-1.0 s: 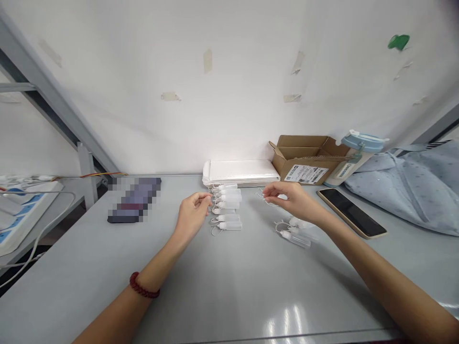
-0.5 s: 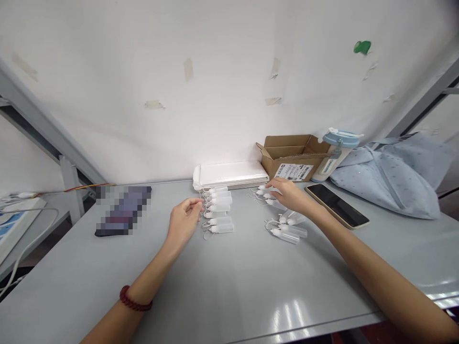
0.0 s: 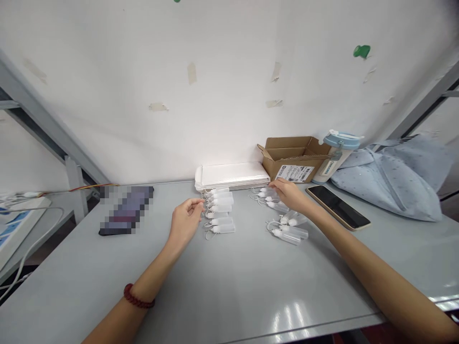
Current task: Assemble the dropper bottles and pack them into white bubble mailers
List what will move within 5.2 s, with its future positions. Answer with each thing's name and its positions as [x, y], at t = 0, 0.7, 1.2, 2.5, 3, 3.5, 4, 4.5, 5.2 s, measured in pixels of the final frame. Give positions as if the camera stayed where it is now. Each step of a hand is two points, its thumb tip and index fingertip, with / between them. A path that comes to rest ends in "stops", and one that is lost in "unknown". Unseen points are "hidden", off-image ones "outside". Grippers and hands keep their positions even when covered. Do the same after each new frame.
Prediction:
small translucent dropper bottle: [269, 190] [268, 193] [262, 192] [249, 213] [247, 219] [246, 223] [247, 220] [232, 213] [223, 214]
left hand: [203, 204]/[206, 203] [204, 204]/[204, 200] [208, 206]/[209, 201] [232, 219]/[237, 222] [232, 225]/[237, 231] [233, 228]/[238, 234] [236, 226]/[237, 227] [219, 208]/[216, 218] [212, 211]/[205, 223]
right hand: [276, 188]/[267, 189] [267, 193]/[266, 192] [262, 190]/[262, 189] [249, 206]/[250, 213] [247, 213]/[246, 219] [246, 215]/[245, 223] [247, 211]/[247, 218] [247, 214]/[245, 215] [244, 226]/[234, 224]

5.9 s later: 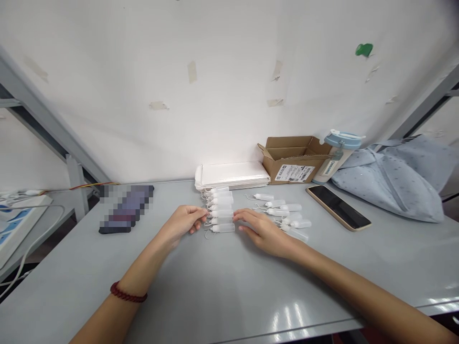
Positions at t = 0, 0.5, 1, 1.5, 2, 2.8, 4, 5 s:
small translucent dropper bottle: [265, 198] [264, 197] [263, 197] [262, 193] [245, 206] [238, 215] stops
left hand: [212, 209]/[206, 221] [206, 208]/[207, 215] [203, 204]/[205, 210] [203, 201]/[205, 208] [215, 202]/[217, 213] [224, 214]/[227, 215] [222, 212]/[221, 212] [222, 213]/[220, 213]
right hand: [242, 228]/[232, 225] [255, 206]/[247, 201] [259, 203]/[256, 201] [260, 202]/[255, 199] [257, 214]/[239, 215] [254, 223]/[235, 225] stops

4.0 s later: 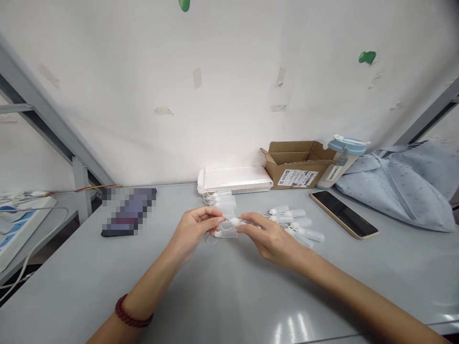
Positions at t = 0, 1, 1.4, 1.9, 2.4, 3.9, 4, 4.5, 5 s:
small translucent dropper bottle: [241, 222] [241, 222] [240, 223] [241, 228] [242, 224] [227, 212] stops
left hand: [224, 218]/[223, 217] [224, 218]/[222, 218] [226, 220]/[222, 221] [228, 224]/[219, 226] [222, 214]/[223, 225] [215, 209]/[212, 221] [215, 209]/[212, 221] [214, 208]/[211, 221] [206, 204]/[206, 209]
right hand: [254, 231]/[237, 232] [255, 230]/[237, 233] [257, 233]/[237, 234] [257, 233]/[237, 238] [258, 228]/[238, 235] [246, 226]/[237, 215] [245, 226]/[236, 215] [241, 230]/[235, 214] [268, 202]/[260, 203]

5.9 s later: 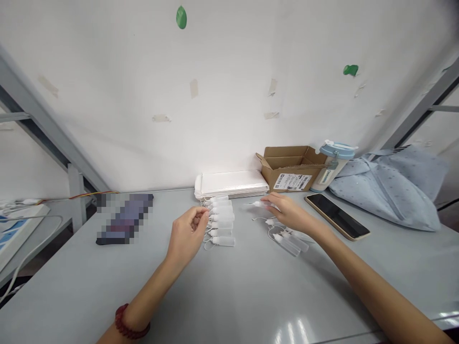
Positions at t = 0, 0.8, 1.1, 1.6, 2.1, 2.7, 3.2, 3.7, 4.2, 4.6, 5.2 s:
small translucent dropper bottle: [263, 204] [242, 220] [241, 221] [240, 221] [239, 223] [238, 227] [234, 227] [228, 228] [224, 232] stops
left hand: [210, 214]/[211, 216] [224, 221]/[226, 231] [225, 221]/[226, 231] [225, 221]/[224, 233] [225, 224]/[226, 236] [226, 228]/[228, 237] [221, 226]/[222, 241] [217, 226]/[216, 235] [213, 232]/[208, 241] [213, 234]/[206, 244] [212, 233]/[201, 245]
right hand: [266, 205]/[259, 204] [248, 219]/[239, 220] [247, 220]/[237, 220] [247, 220]/[237, 221] [247, 221]/[237, 221] [245, 228]/[233, 225] [244, 231]/[233, 225] [241, 235]/[233, 227] [239, 237]/[233, 231] [236, 242]/[233, 234] [234, 245]/[232, 231]

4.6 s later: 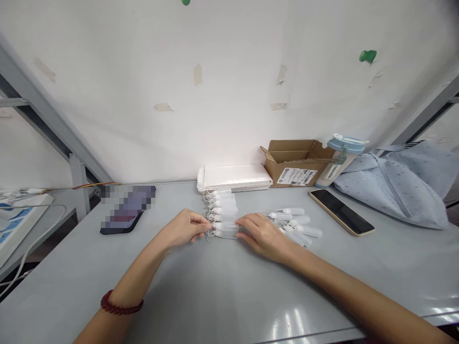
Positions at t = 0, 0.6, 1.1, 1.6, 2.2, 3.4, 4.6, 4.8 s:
small translucent dropper bottle: [293, 211] [293, 211] [295, 210] [295, 209] [294, 208] [254, 226] stops
left hand: [216, 226]/[209, 235] [215, 225]/[204, 237] [212, 215]/[207, 227] [209, 212]/[206, 224] [211, 212]/[208, 224] [233, 220]/[233, 231] [234, 221]/[231, 236] [236, 224]/[232, 239]
right hand: [239, 235]/[236, 226] [236, 237]/[235, 224] [277, 199]/[274, 200] [295, 207]/[286, 204] [291, 210]/[287, 206] [252, 228]/[245, 229] [250, 231]/[241, 231] [249, 232]/[241, 233]

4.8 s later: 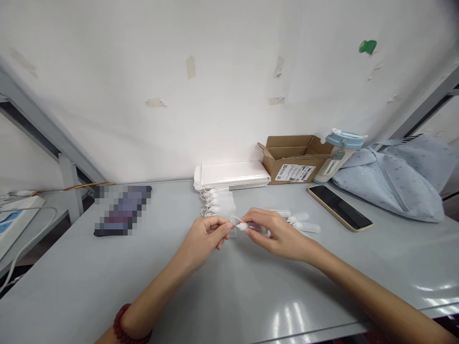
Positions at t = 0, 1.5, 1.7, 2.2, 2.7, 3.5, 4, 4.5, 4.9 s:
small translucent dropper bottle: [250, 227] [230, 217] [227, 219] [226, 218] [225, 218] [226, 218] [226, 218] hidden hidden
small translucent dropper bottle: [282, 213] [282, 213] [282, 213] [282, 213] [282, 213] [279, 212] [269, 209] [255, 234] [250, 233]
left hand: [233, 223]/[230, 238] [215, 213]/[206, 229] [211, 214]/[203, 228] [212, 216]/[202, 227] [214, 211]/[204, 227] [205, 205]/[202, 217] [213, 205]/[210, 216] [230, 219]/[232, 228] [230, 222]/[233, 230]
right hand: [247, 231]/[239, 232] [248, 223]/[238, 214] [246, 222]/[237, 216] [245, 224]/[235, 216] [244, 225]/[235, 216] [274, 214]/[271, 209] [262, 209]/[261, 214] [247, 228]/[249, 241] [245, 231]/[247, 244]

